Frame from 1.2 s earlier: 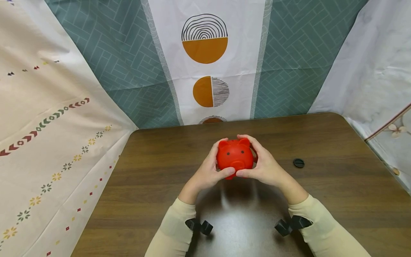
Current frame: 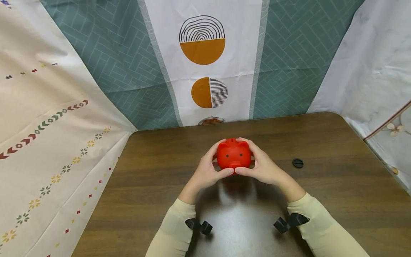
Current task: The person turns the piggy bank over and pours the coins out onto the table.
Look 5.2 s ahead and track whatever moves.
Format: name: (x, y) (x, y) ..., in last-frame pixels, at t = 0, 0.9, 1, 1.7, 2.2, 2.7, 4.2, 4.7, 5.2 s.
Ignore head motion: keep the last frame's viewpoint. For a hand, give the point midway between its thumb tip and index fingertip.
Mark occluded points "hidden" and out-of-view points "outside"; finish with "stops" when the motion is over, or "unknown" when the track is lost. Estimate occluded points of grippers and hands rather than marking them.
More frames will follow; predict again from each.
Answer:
red piggy bank: (234, 156) (234, 157) (233, 157) (231, 154) (232, 151) (232, 145) (230, 153) (231, 143) (231, 150)

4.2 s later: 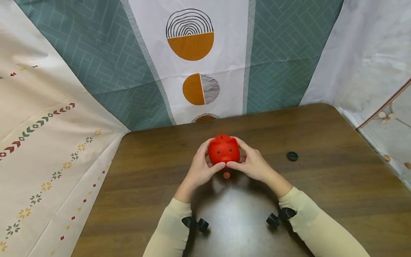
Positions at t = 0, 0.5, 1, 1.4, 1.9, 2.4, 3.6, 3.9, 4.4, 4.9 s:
red piggy bank: (223, 151) (223, 141) (224, 147) (224, 149) (224, 149) (225, 140) (225, 146) (225, 136) (225, 142) (226, 144)

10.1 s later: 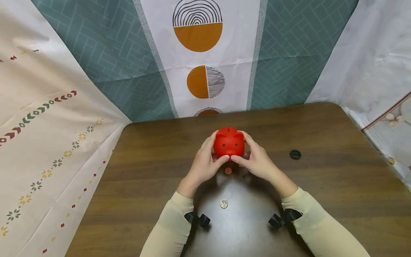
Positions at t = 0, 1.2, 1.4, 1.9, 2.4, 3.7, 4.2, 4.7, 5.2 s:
red piggy bank: (229, 143) (231, 130) (230, 140) (232, 131) (230, 137) (230, 139) (231, 138) (231, 130) (231, 139)

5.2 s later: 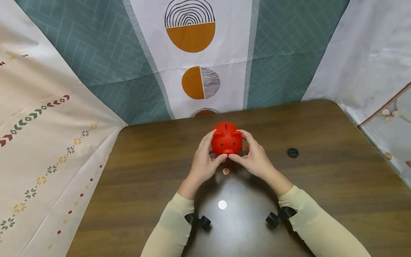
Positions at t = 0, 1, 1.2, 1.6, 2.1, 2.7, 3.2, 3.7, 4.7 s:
red piggy bank: (227, 140) (228, 130) (227, 138) (227, 137) (226, 140) (226, 139) (227, 134) stops

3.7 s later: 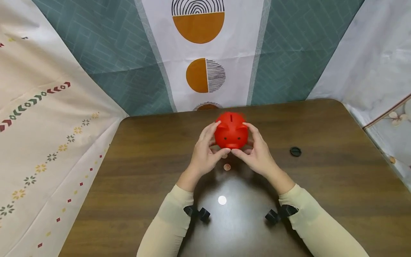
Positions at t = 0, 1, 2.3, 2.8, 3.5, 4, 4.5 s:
red piggy bank: (231, 131) (231, 128) (211, 142) (192, 152) (178, 155) (177, 146) (177, 142)
left hand: (224, 138) (223, 137) (205, 145) (186, 156) (170, 159) (167, 150) (167, 145)
right hand: (236, 140) (235, 138) (215, 146) (198, 154) (182, 157) (178, 148) (177, 144)

